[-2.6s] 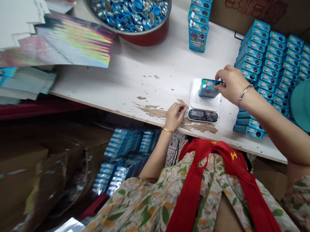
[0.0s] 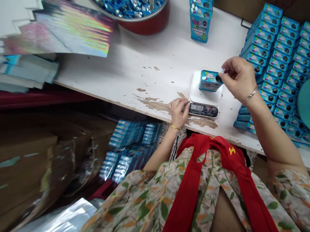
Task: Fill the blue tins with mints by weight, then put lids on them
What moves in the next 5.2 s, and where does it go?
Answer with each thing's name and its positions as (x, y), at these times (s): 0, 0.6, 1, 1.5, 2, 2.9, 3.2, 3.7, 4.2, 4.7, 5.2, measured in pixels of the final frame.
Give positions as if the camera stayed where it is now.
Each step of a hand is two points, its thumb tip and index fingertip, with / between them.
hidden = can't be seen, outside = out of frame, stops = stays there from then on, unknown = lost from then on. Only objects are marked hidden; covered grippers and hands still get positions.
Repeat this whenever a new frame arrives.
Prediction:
blue mint tin: (210, 81) (210, 81) (210, 81) (210, 81) (223, 79) (250, 80) stops
blue mint tin: (200, 25) (200, 25) (200, 25) (200, 25) (200, 25) (204, 30) (211, 82) (209, 85) stops
small bunch of white mints: (223, 71) (231, 73) (228, 69) (216, 119) (216, 129) (220, 126) (221, 118) (225, 101) (230, 78) (223, 95) (216, 110)
left hand: (189, 103)/(189, 103) (181, 101)/(182, 102) (182, 101)/(182, 102) (211, 96)/(208, 76) (221, 83)/(226, 72) (212, 34)/(206, 34) (215, 84)/(212, 78) (186, 84)/(183, 77) (179, 103)/(177, 98) (179, 104)/(177, 98) (205, 80)/(197, 79)
right hand: (220, 73)/(219, 70) (225, 73)/(231, 72) (223, 69)/(231, 68) (215, 120)/(213, 114) (212, 131)/(209, 127) (217, 125)/(212, 125) (216, 126)/(212, 130) (220, 128)/(218, 129) (214, 77)/(222, 80) (217, 73)/(223, 80) (216, 98)/(211, 104)

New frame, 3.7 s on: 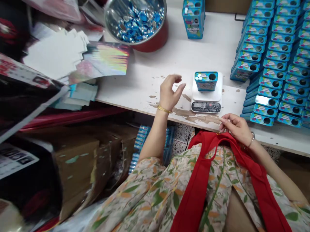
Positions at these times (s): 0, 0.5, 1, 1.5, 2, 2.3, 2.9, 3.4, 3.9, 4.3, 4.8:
blue mint tin: (206, 81) (206, 81) (206, 81) (206, 81) (206, 81) (206, 81) (238, 82) (244, 75) stops
blue mint tin: (193, 23) (193, 23) (193, 23) (193, 23) (193, 23) (193, 23) (193, 23) (193, 23) (200, 39) (211, 82) (207, 81)
small bunch of white mints: (223, 92) (223, 68) (218, 86) (214, 101) (212, 98) (216, 109) hidden hidden (222, 117) (225, 121) (225, 120)
left hand: (185, 83)/(183, 78) (184, 103)/(182, 99) (184, 104)/(182, 99) (201, 76)/(195, 77) (210, 89)/(207, 82) (208, 91)/(206, 75) (233, 88)/(238, 76) (218, 41)/(213, 27) (205, 42)/(198, 41) (213, 86)/(218, 73) (182, 102)/(179, 97)
right hand: (220, 119)/(221, 122) (207, 71)/(216, 72) (210, 67)/(217, 72) (210, 90)/(209, 98) (213, 84)/(207, 91) (214, 98)/(211, 103) (218, 113)/(212, 118) (217, 114)/(211, 119) (218, 116)/(214, 117) (219, 121)/(217, 121) (216, 121)/(219, 123)

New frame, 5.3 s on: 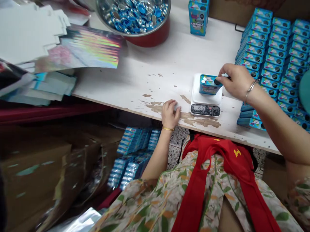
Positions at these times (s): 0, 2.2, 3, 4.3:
left hand: (179, 107)/(178, 103) (179, 107)/(178, 104) (178, 106)/(178, 105) (204, 79)/(200, 81)

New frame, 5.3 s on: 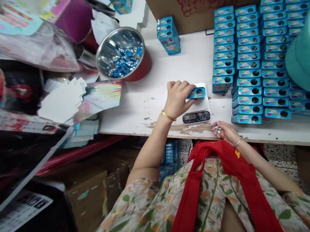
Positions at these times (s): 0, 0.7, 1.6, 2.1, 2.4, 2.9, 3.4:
blue mint tin: (197, 93) (221, 90) stops
blue mint tin: (169, 43) (169, 36) (192, 93) stops
small bunch of white mints: (218, 129) (218, 126) (221, 130) (216, 120) (204, 81) (196, 81) hidden
left hand: (199, 98)/(197, 88) (182, 45)/(174, 38) (195, 96)/(195, 84) (176, 120)/(174, 116) stops
right hand: (215, 121)/(214, 124) (216, 118)/(214, 123) (214, 132)/(215, 129) (206, 124)/(210, 121) (194, 90)/(194, 89) (194, 87)/(192, 88) (199, 81)/(191, 75)

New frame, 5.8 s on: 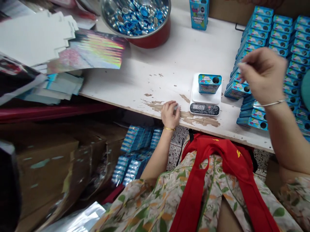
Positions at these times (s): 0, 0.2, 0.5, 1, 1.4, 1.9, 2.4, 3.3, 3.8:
blue mint tin: (209, 84) (209, 84) (209, 84) (209, 84) (216, 86) (237, 98) stops
blue mint tin: (199, 15) (199, 15) (199, 15) (199, 15) (199, 15) (199, 15) (202, 16) (209, 82) (209, 82)
left hand: (179, 107)/(178, 105) (179, 107)/(179, 105) (179, 107)/(178, 105) (180, 106)/(177, 102) (218, 90)/(220, 79) (233, 92)/(236, 81) (209, 19)/(205, 21) (186, 92)/(183, 92) (185, 106)/(183, 102)
right hand: (238, 62)/(239, 65) (217, 70)/(220, 73) (217, 112)/(219, 114) (219, 122)/(219, 123) (219, 123)/(218, 124) (219, 123)/(217, 125) (219, 124)/(216, 126) (220, 122)/(220, 121) (220, 122)/(220, 122)

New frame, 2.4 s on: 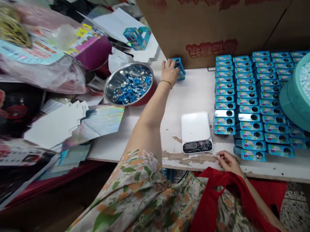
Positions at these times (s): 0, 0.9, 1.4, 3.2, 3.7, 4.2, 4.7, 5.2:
blue mint tin: (178, 71) (194, 122) (194, 122) (194, 122) (194, 122) (194, 122) (194, 122) (198, 122)
left hand: (184, 71)/(181, 72) (175, 137)/(173, 137) (180, 145)/(178, 141) (180, 145)/(179, 142) (179, 145)/(180, 143) (179, 146)/(180, 143) (179, 145)/(180, 143) (202, 131)/(198, 118)
right hand: (218, 158)/(216, 158) (218, 156)/(219, 152) (218, 155)/(219, 153) unknown

